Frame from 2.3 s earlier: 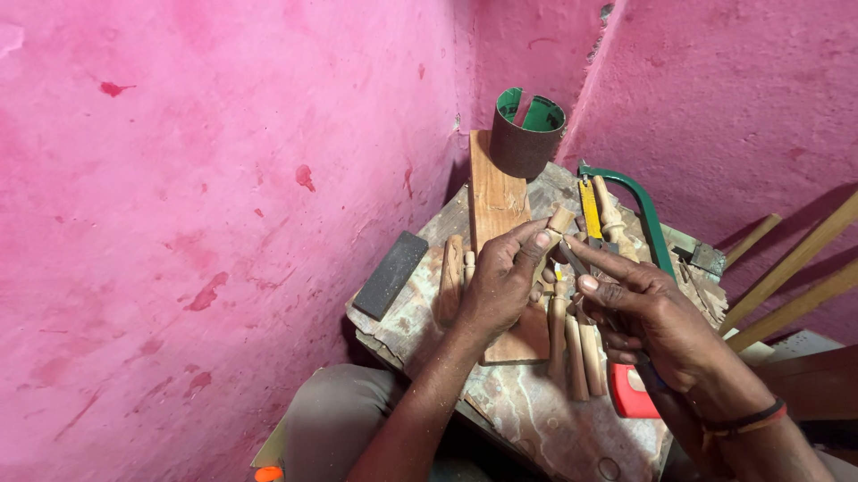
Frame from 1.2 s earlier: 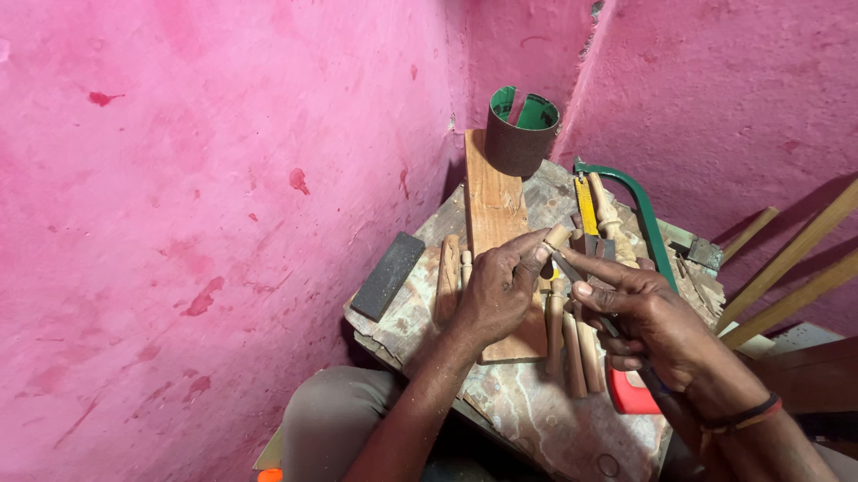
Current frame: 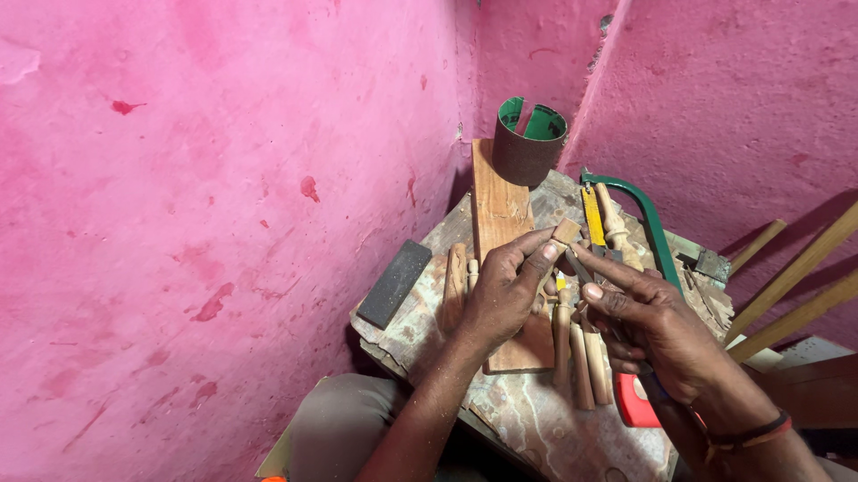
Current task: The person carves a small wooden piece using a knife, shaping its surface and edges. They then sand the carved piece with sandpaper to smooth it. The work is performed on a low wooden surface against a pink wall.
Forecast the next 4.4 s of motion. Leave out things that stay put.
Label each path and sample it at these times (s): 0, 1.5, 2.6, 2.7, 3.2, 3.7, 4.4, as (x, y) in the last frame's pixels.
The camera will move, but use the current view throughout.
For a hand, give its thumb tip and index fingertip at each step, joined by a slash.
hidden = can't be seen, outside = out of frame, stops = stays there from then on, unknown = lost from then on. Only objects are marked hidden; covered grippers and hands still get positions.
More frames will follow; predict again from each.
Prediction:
small carved wooden dowel: (547, 264) (529, 265) (533, 269) (534, 273) (533, 279) (522, 303) (523, 301)
flat-bladed carving knife with wooden handle: (638, 361) (603, 373) (628, 375) (631, 379) (610, 388) (587, 372) (596, 373)
left hand: (554, 249)/(567, 233) (545, 259)/(549, 224) (541, 265)/(552, 235) (537, 272)/(544, 244) (533, 278)/(539, 249) (527, 264)/(555, 258) (523, 254)/(558, 252)
right hand: (589, 288)/(574, 254) (571, 298)/(562, 260) (577, 306)/(558, 266) (581, 305)/(562, 272) (568, 314)/(555, 278) (564, 312)/(546, 279) (566, 301)/(551, 271)

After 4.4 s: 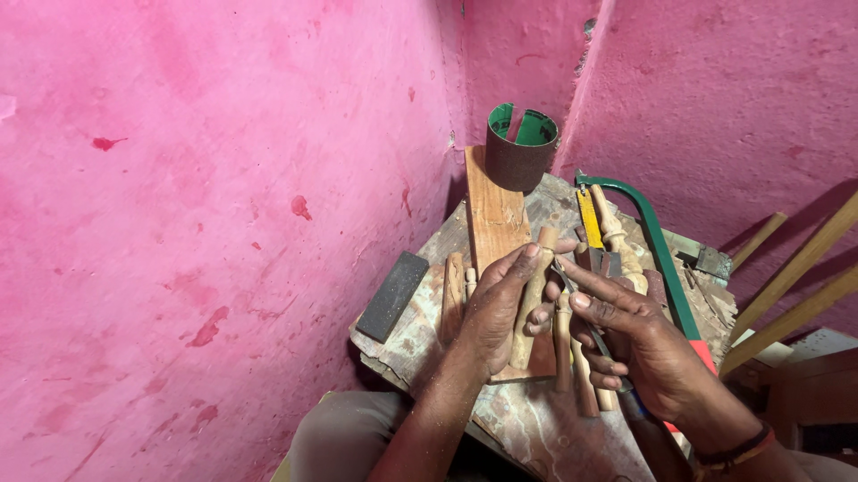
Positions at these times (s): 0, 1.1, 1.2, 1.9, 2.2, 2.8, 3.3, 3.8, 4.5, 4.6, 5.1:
small carved wooden dowel: (532, 297) (520, 282) (516, 280) (517, 280) (503, 283) (481, 293) (483, 292) (486, 288) stops
flat-bladed carving knife with wooden handle: (614, 370) (618, 348) (614, 349) (610, 354) (607, 362) (597, 308) (581, 303) (558, 307) (549, 305) stops
left hand: (530, 247)/(566, 244) (567, 275)/(551, 260) (557, 270)/(546, 262) (562, 271)/(552, 263) (538, 262)/(532, 268) (463, 242)/(491, 253) (466, 237)/(485, 250) (471, 244)/(496, 250) (476, 241)/(504, 245) stops
right hand: (577, 295)/(559, 265) (562, 311)/(574, 258) (558, 317)/(568, 260) (549, 321)/(557, 256) (541, 334)/(550, 279) (580, 311)/(579, 315) (563, 308)/(573, 318) (547, 309)/(560, 314) (536, 306)/(552, 300) (532, 306)/(551, 301) (525, 304)/(547, 299)

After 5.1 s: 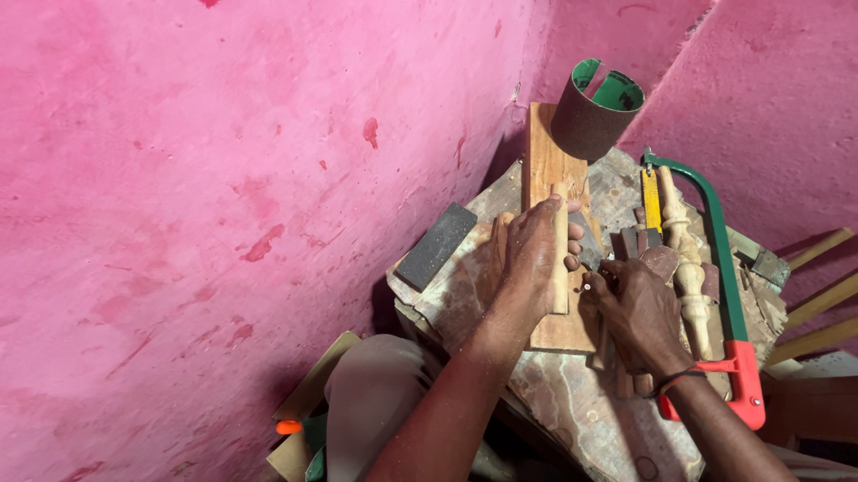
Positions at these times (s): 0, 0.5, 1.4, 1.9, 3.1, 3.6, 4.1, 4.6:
small carved wooden dowel: (559, 250) (556, 248) (667, 266) (693, 274) (664, 283) (662, 288) (657, 287) (652, 285)
flat-bladed carving knife with wooden handle: (601, 281) (611, 296) stops
small folded brown sandpaper piece: hidden hidden hidden (579, 245) (594, 267) (589, 269) (598, 272) (605, 280)
left hand: (554, 199)/(578, 207) (549, 194)/(571, 202) (606, 261)/(582, 252) (586, 271)/(562, 260) (591, 224)/(601, 233) (597, 227)/(599, 242) (603, 225)/(602, 234) (602, 230)/(601, 235)
right hand: (591, 277)/(611, 273) (611, 257)/(620, 243) (666, 260)/(651, 240) (706, 245)/(668, 242) (670, 261)/(646, 255) (668, 265)/(647, 257) (657, 266)/(643, 249) (644, 276)/(638, 248)

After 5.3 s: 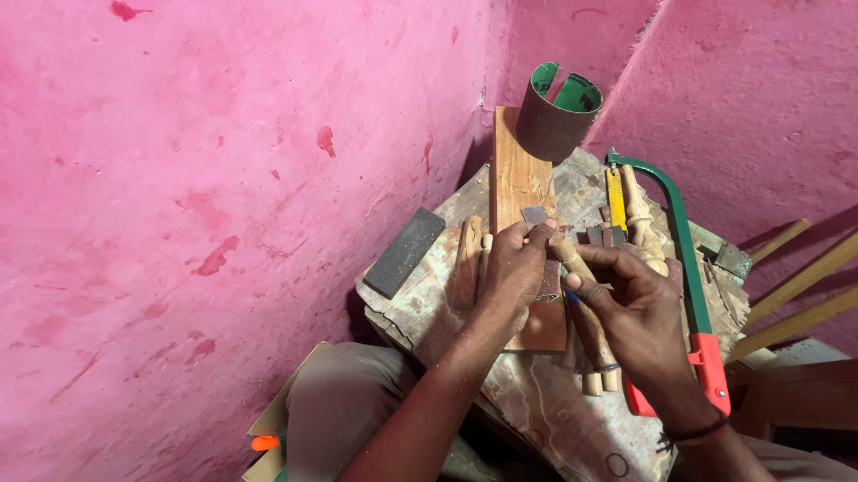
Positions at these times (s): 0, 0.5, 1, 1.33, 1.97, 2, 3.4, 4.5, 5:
small carved wooden dowel: (585, 278) (585, 277) (597, 271) (593, 269) (576, 272) (581, 270) (575, 272) (594, 263) (584, 268)
right hand: (573, 283)/(573, 252) (576, 280)/(578, 254) (581, 271)/(578, 244) (579, 273)/(577, 246) (577, 277)/(575, 251) (578, 276)/(575, 251) (581, 274)/(576, 242) (589, 268)/(588, 246) (578, 278)/(579, 255)

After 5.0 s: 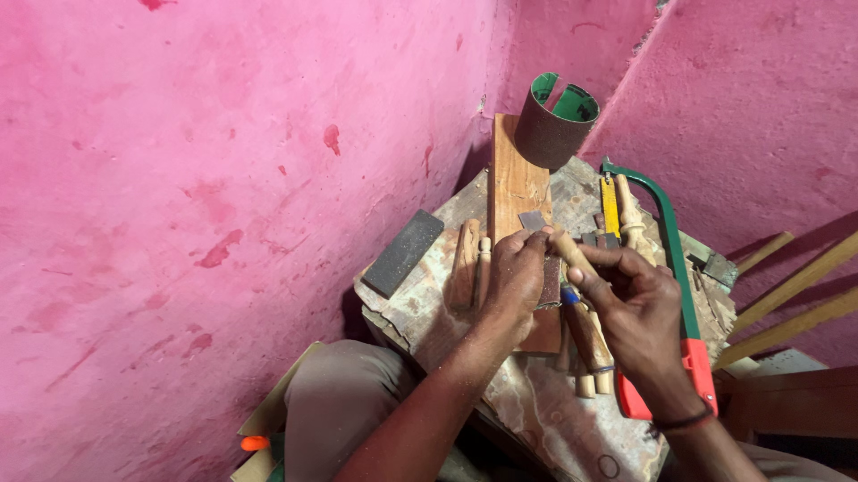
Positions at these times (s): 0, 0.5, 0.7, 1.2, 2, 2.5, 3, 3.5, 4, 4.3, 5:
small carved wooden dowel: (581, 269) (574, 274) (582, 267) (568, 271) (578, 268) (588, 260) (571, 273) (587, 265) (598, 261) (594, 263) (589, 265)
left hand: (544, 227)/(561, 238) (539, 228)/(554, 234) (541, 231)/(561, 233) (539, 229)/(552, 232) (541, 231)/(559, 242) (548, 238)/(563, 247) (540, 230)/(557, 240) (544, 238)/(562, 243) (558, 241)/(573, 254) (553, 237)/(568, 249) (550, 240)/(567, 244)
right hand: (575, 279)/(576, 256) (571, 278)/(573, 256) (573, 275)/(579, 252) (569, 276)/(573, 257) (572, 272)/(576, 254) (578, 267)/(583, 248) (569, 275)/(575, 253) (583, 271)/(584, 253) (587, 267)/(592, 247) (581, 268)/(582, 247) (584, 271)/(583, 253)

